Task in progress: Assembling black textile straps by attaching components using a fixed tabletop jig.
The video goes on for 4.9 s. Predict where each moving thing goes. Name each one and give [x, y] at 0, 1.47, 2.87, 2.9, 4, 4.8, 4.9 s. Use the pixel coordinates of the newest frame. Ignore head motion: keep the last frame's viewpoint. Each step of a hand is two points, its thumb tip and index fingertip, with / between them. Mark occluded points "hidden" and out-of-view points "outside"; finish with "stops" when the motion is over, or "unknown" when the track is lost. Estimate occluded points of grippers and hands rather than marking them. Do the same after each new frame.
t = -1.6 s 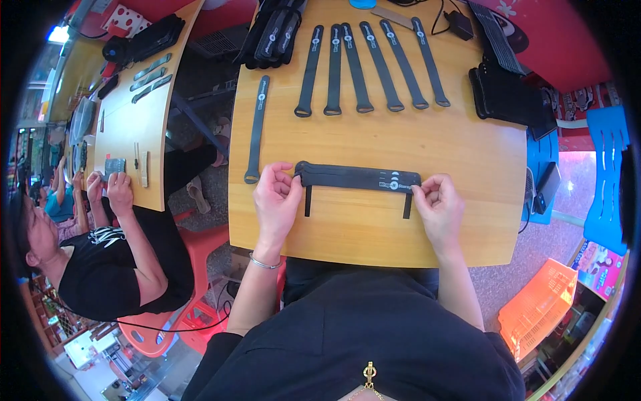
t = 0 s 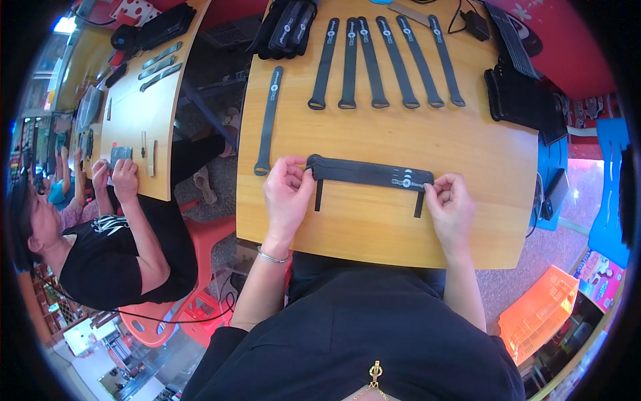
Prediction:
left hand: [311, 169]/[307, 160] [312, 168]/[308, 161] [321, 186]/[309, 170] [323, 186]/[311, 168] [328, 177]/[306, 139] stops

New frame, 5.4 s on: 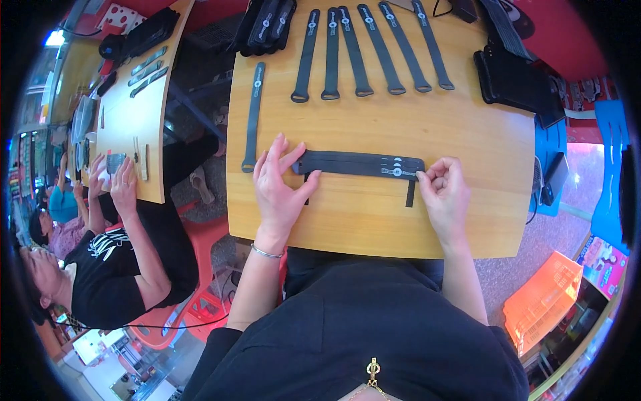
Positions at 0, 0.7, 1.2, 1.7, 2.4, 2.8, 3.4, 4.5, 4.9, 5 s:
right hand: [423, 171]/[437, 166] [422, 173]/[436, 159] [427, 173]/[441, 148] [434, 172]/[444, 149] [431, 184]/[422, 170] [433, 182]/[423, 169] [413, 189]/[409, 162] [368, 213]/[375, 156] unknown

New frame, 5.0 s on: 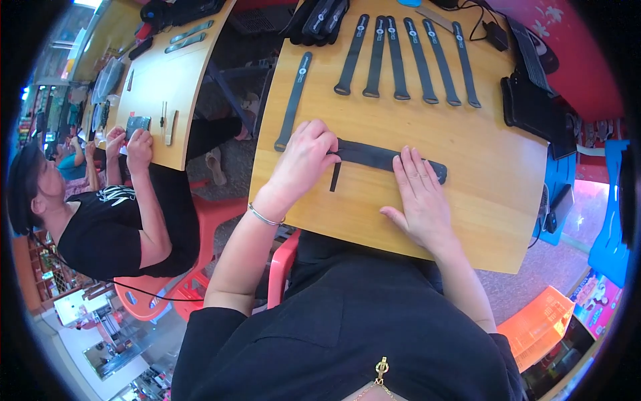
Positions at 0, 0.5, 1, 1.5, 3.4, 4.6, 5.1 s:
left hand: [337, 156]/[332, 147] [333, 153]/[331, 146] [333, 152]/[334, 143] [332, 158]/[334, 150] [342, 160]/[337, 153] [334, 155]/[325, 145] [387, 203]/[383, 158]

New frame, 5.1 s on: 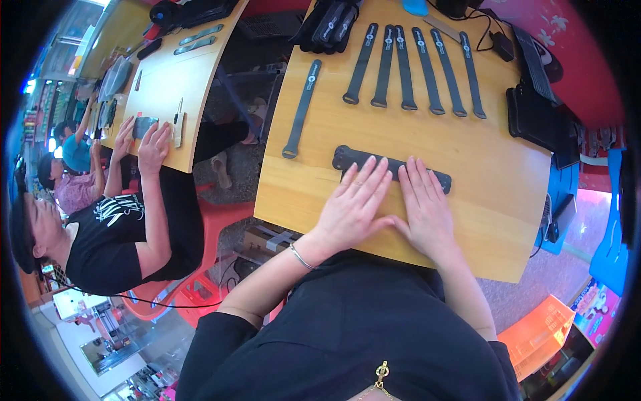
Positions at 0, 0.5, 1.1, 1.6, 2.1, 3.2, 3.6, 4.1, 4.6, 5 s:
left hand: [392, 212]/[390, 168] [337, 139]/[338, 127] [360, 153]/[358, 138] [388, 206]/[395, 170] [397, 224]/[389, 169] unknown

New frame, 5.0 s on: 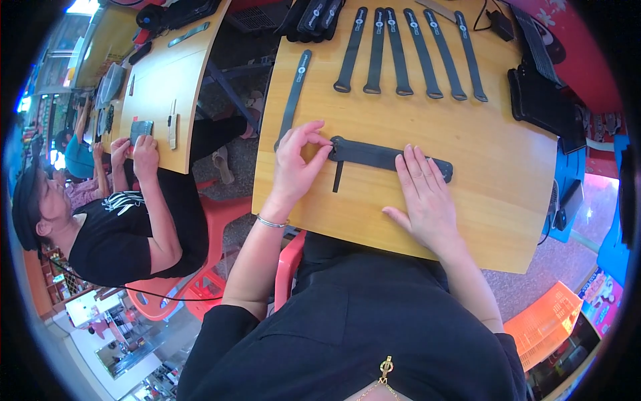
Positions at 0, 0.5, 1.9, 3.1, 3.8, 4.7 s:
left hand: [328, 146]/[324, 125] [328, 146]/[324, 129] [329, 145]/[326, 141] [332, 149]/[330, 146] [363, 186]/[344, 147] unknown

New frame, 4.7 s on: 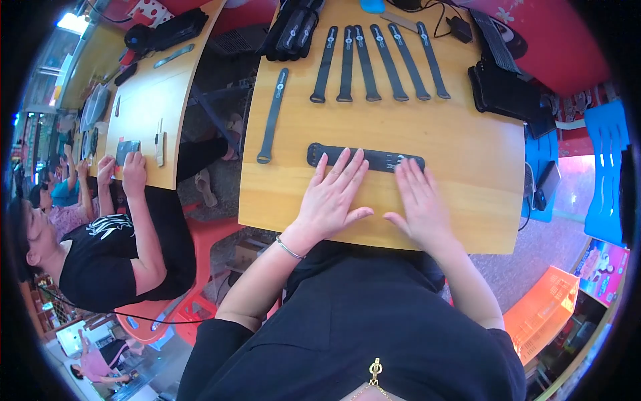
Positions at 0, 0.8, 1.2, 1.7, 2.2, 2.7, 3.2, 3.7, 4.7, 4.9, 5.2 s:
black strap with buckle and white logo: [272, 115] [276, 116] [285, 129] [335, 197] [371, 202] [377, 191] [378, 190] [380, 188] stops
right hand: [388, 213]/[401, 167] [438, 202]/[440, 172] [442, 196]/[443, 175] [387, 208]/[391, 177] [427, 207]/[424, 203] [441, 199]/[440, 194] [442, 194]/[445, 193] stops

